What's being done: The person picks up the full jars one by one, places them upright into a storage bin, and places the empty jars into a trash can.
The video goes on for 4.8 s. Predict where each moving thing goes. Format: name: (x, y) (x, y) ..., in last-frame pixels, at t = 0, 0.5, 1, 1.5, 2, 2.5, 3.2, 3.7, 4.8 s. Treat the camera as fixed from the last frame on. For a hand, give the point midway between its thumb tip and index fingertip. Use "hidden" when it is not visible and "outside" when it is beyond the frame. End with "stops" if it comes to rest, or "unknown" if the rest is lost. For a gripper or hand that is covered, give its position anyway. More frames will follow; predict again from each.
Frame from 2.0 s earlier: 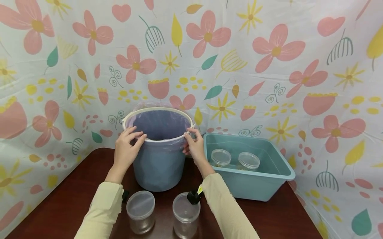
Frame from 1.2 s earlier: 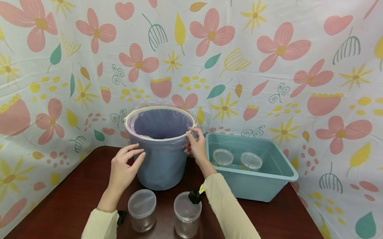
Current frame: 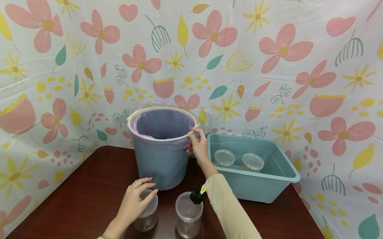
empty clear plastic jar with lid: (145, 210) (145, 210) (145, 210) (145, 209) (146, 201) (146, 188) (140, 161) (131, 133) (162, 114)
left hand: (163, 189) (162, 199) (161, 202) (162, 204) (161, 194) (160, 182) (154, 154) (143, 125) (171, 108)

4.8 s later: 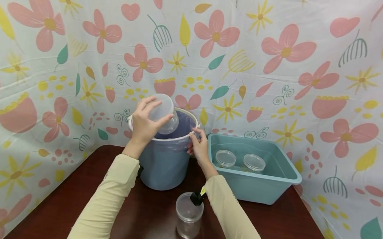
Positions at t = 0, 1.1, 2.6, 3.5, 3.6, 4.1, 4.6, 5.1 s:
left hand: (172, 109) (176, 130) (174, 154) (184, 184) (185, 187) (192, 197) (195, 201) (195, 204)

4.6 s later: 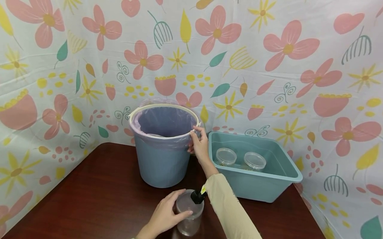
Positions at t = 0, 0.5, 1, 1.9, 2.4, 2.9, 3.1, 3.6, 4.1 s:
empty clear plastic jar with lid: (190, 212) (189, 213) (182, 209) (165, 186) (159, 172) (154, 152) (157, 145) (158, 117) (163, 117)
left hand: (195, 199) (196, 202) (190, 198) (171, 176) (165, 162) (156, 141) (158, 135) (158, 110) (163, 114)

